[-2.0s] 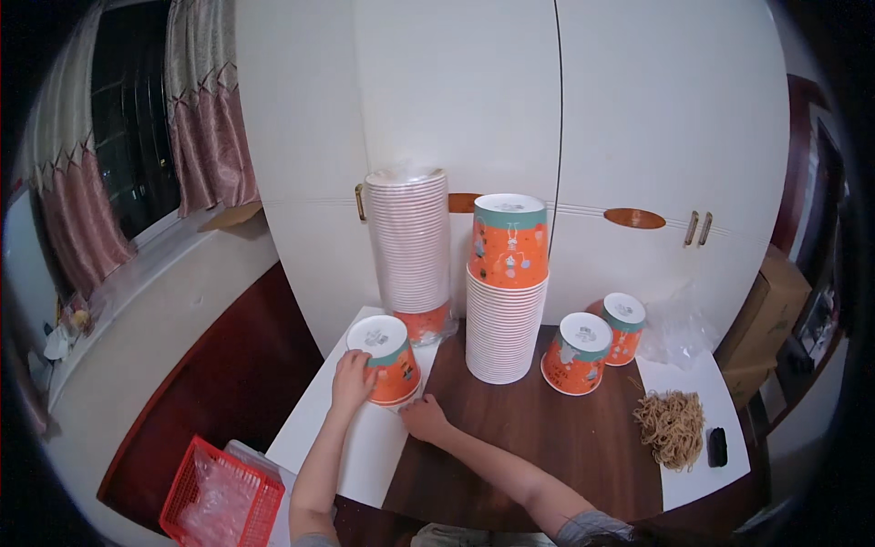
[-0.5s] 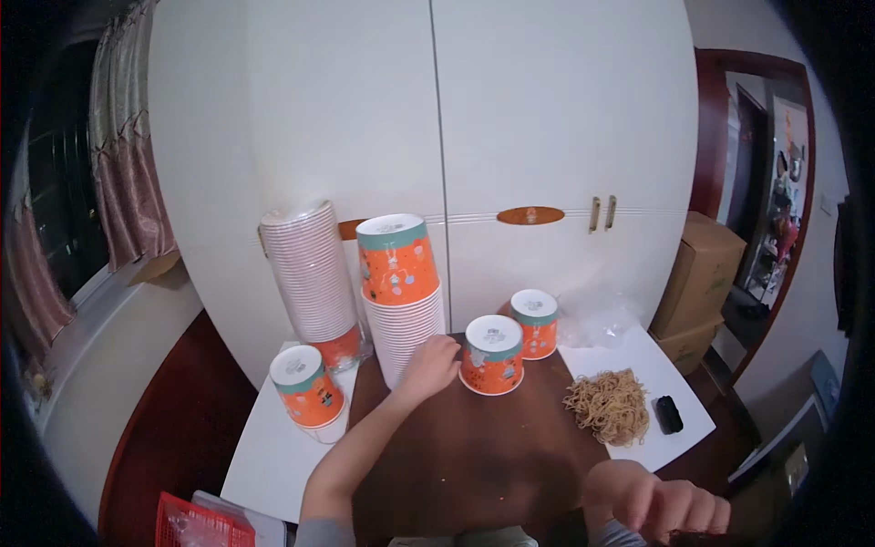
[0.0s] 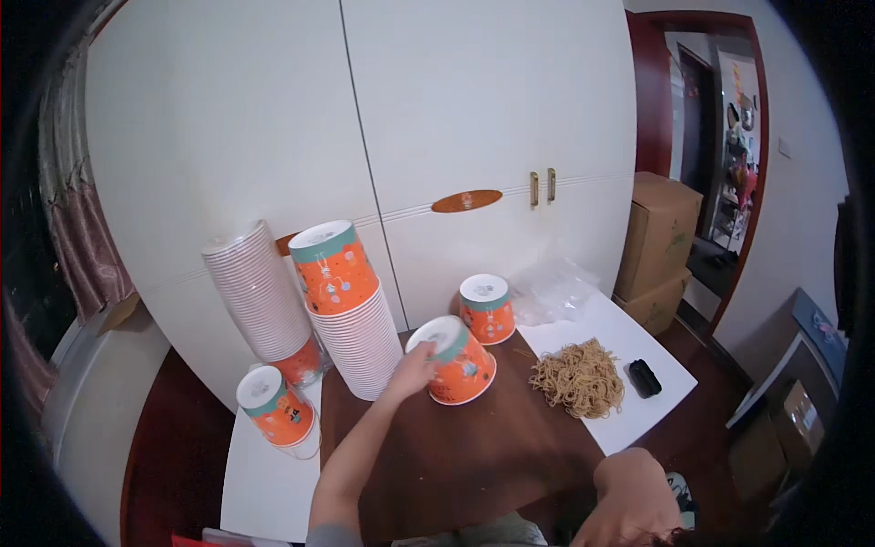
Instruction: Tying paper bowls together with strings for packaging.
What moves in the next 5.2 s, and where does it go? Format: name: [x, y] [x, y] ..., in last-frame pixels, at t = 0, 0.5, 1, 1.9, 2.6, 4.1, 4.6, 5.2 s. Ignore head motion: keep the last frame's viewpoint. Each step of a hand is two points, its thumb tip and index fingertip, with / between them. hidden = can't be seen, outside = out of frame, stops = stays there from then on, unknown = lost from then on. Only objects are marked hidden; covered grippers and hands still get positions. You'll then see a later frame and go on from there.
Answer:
orange paper bowl with white interior: [454, 361] [442, 457] stops
piece of tan twine: hidden [538, 372] [515, 358] [409, 413] [422, 459] [417, 448] [417, 448] [405, 457]
left hand: [436, 361]/[431, 349] [387, 457]/[408, 450] [400, 489]/[404, 484] [408, 450]/[405, 441] [410, 454]/[403, 449] [395, 466]/[397, 457] [396, 468]/[396, 457] [393, 470]/[392, 468]
right hand: outside [537, 378]/[533, 377] [508, 367]/[512, 370] [407, 399]/[404, 400] [408, 450]/[402, 443] [410, 458]/[411, 455] stops

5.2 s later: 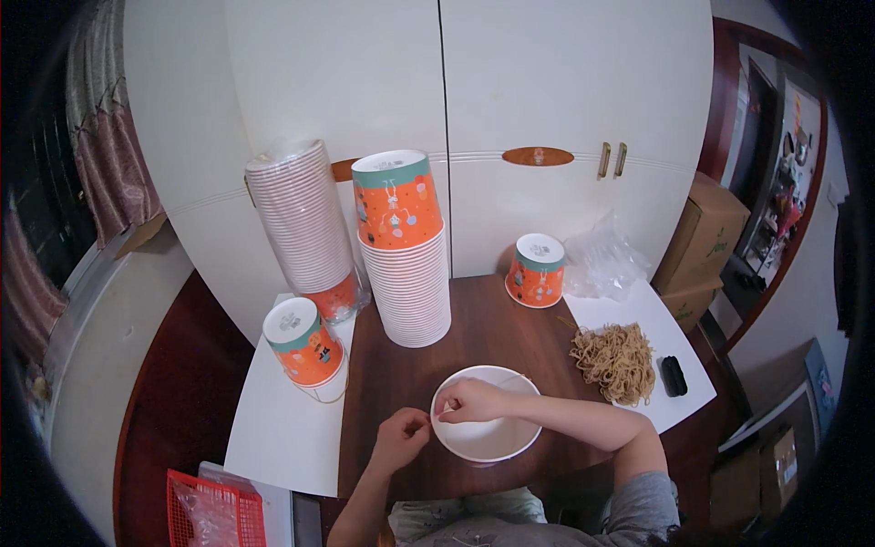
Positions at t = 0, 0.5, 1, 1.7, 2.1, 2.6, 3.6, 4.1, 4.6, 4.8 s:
piece of tan twine: [442, 413] [442, 422] [444, 406] [439, 406] [436, 417] [433, 414] [432, 411] [432, 411] [479, 378] [478, 378]
left hand: [426, 425]/[426, 423] [378, 419]/[379, 417] [443, 413]/[443, 405] [430, 409]/[430, 407] [429, 421]/[423, 415] [421, 421]/[409, 409] [424, 424]/[424, 416] [428, 421]/[430, 417] stops
right hand: [443, 417]/[441, 411] [466, 415]/[457, 406] [458, 400]/[444, 403] [451, 423]/[450, 418] [437, 424]/[438, 404] [436, 421]/[439, 400] [438, 420]/[440, 403] [438, 421]/[440, 404] [439, 427]/[432, 414] [440, 430]/[432, 417]

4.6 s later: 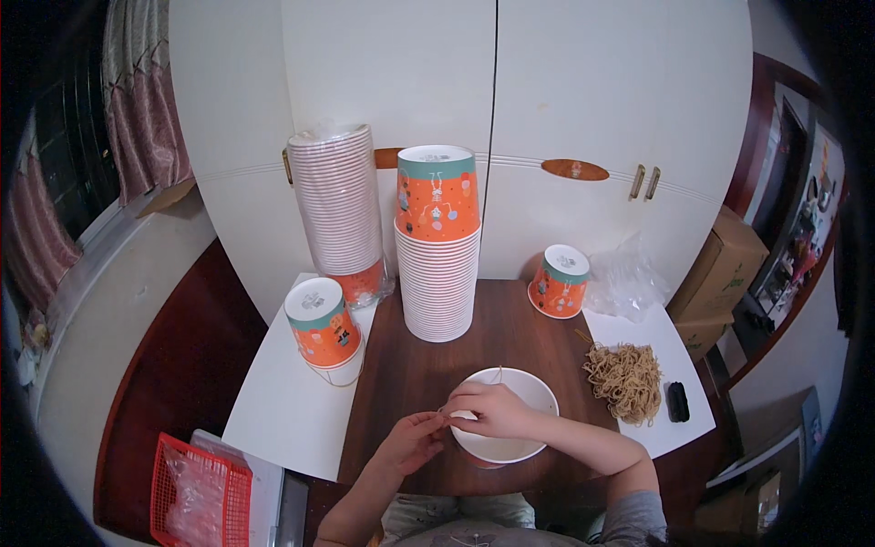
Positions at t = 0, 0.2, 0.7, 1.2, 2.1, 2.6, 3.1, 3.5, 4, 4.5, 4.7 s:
piece of tan twine: [496, 377] [496, 378] [497, 378] [494, 378] [494, 380] [489, 381] [481, 381] [479, 381] [478, 382] [454, 407] [453, 401]
right hand: [453, 422]/[448, 408] [453, 425]/[447, 411] [453, 429]/[447, 414] [456, 426]/[451, 419] [454, 420]/[454, 416] [454, 419]/[456, 416] [454, 420]/[454, 417] [456, 422]/[456, 419] [455, 421]/[454, 420] [455, 407]/[456, 391] [460, 389]/[463, 374]

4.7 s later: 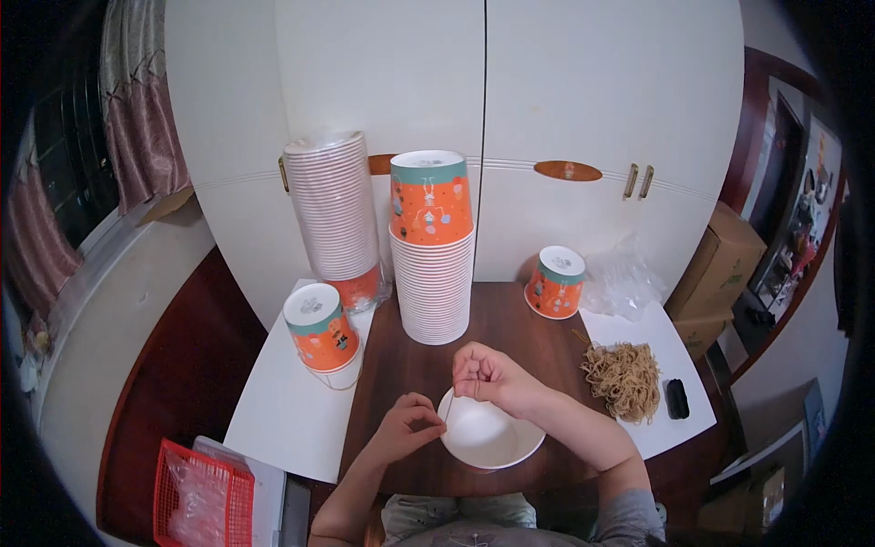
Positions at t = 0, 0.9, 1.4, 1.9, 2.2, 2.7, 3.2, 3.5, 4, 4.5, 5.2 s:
orange paper bowl with white interior: [491, 423] [491, 423] [497, 423] [502, 418] [486, 396] stops
piece of tan twine: [450, 402] [448, 399] [454, 391] [489, 362] [526, 351] [540, 386] [492, 386] [466, 394] [455, 402] [486, 402] [484, 404]
left hand: [442, 431]/[438, 424] [438, 440]/[441, 426] [442, 441]/[443, 436] [446, 439]/[454, 429] [446, 431]/[459, 418] [525, 424]/[523, 408] [482, 408]/[492, 410] [443, 398]/[443, 394] [435, 389]/[435, 383] [426, 383]/[426, 372] [428, 390]/[432, 380]
right hand: [456, 390]/[458, 375] [452, 387]/[450, 379] [453, 382]/[453, 375] [503, 320]/[495, 310] [591, 259]/[579, 249] [568, 307]/[554, 306] [502, 357]/[494, 355] [465, 395]/[465, 385] [442, 394]/[441, 370] [449, 382]/[446, 381] [447, 385]/[447, 381]

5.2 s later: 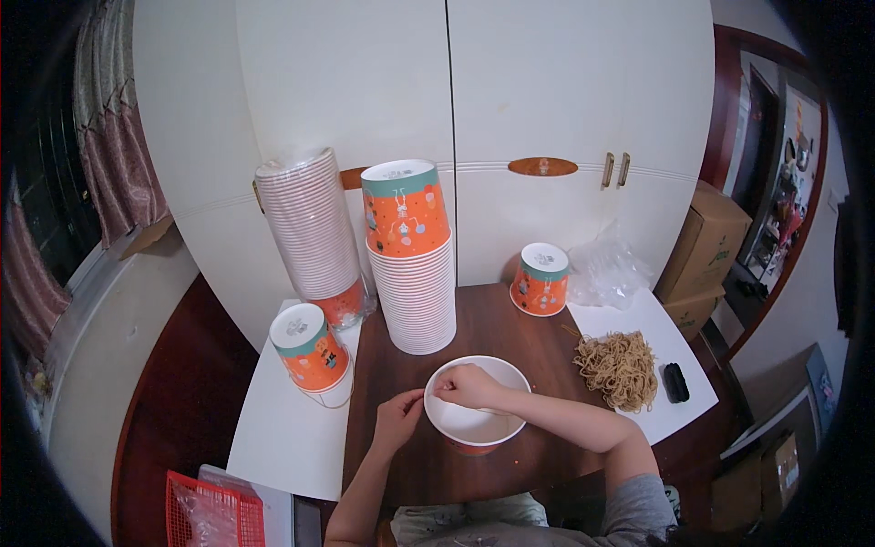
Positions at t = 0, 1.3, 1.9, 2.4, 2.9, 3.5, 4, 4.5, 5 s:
orange paper bowl with white interior: [477, 405] [486, 387] stops
piece of tan twine: [479, 409] [459, 409] [483, 384] [504, 352] [491, 359] [492, 368] stops
left hand: [421, 400]/[424, 390] [401, 406]/[401, 404] [454, 402]/[457, 398] [449, 402]/[451, 401] [445, 399]/[446, 398] [448, 412]/[440, 399] [433, 413]/[429, 404] [441, 421]/[439, 414] [444, 416]/[442, 409]
right hand: [439, 394]/[439, 390] [475, 400]/[470, 391] [472, 396]/[465, 394] [466, 402]/[463, 394] [476, 399]/[477, 395] [456, 416]/[462, 402] stops

